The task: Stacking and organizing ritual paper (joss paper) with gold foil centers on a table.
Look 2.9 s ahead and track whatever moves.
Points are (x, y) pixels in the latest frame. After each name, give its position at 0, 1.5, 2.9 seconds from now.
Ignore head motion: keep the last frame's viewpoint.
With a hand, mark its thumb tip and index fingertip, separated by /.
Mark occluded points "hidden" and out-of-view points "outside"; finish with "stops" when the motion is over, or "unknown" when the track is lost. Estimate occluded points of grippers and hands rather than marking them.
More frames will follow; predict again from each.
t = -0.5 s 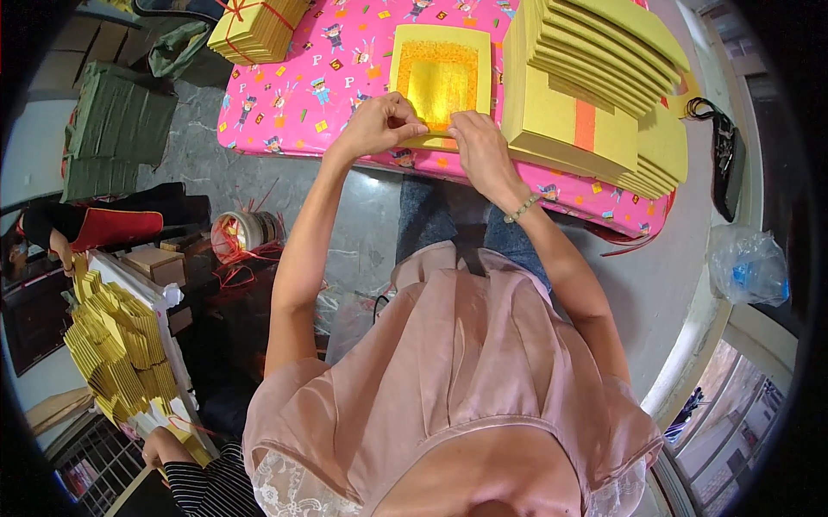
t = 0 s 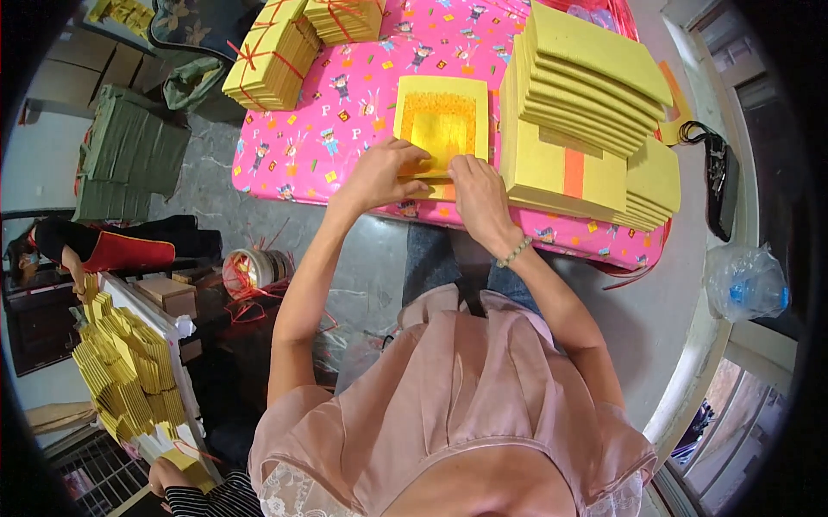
yellow joss paper sheet with gold foil center: (441, 129) (444, 103) (452, 107)
left hand: (425, 183)/(424, 158) (443, 87)/(443, 80) (460, 101)/(445, 85)
right hand: (455, 176)/(457, 174) (419, 146)/(430, 109) (413, 146)/(425, 115)

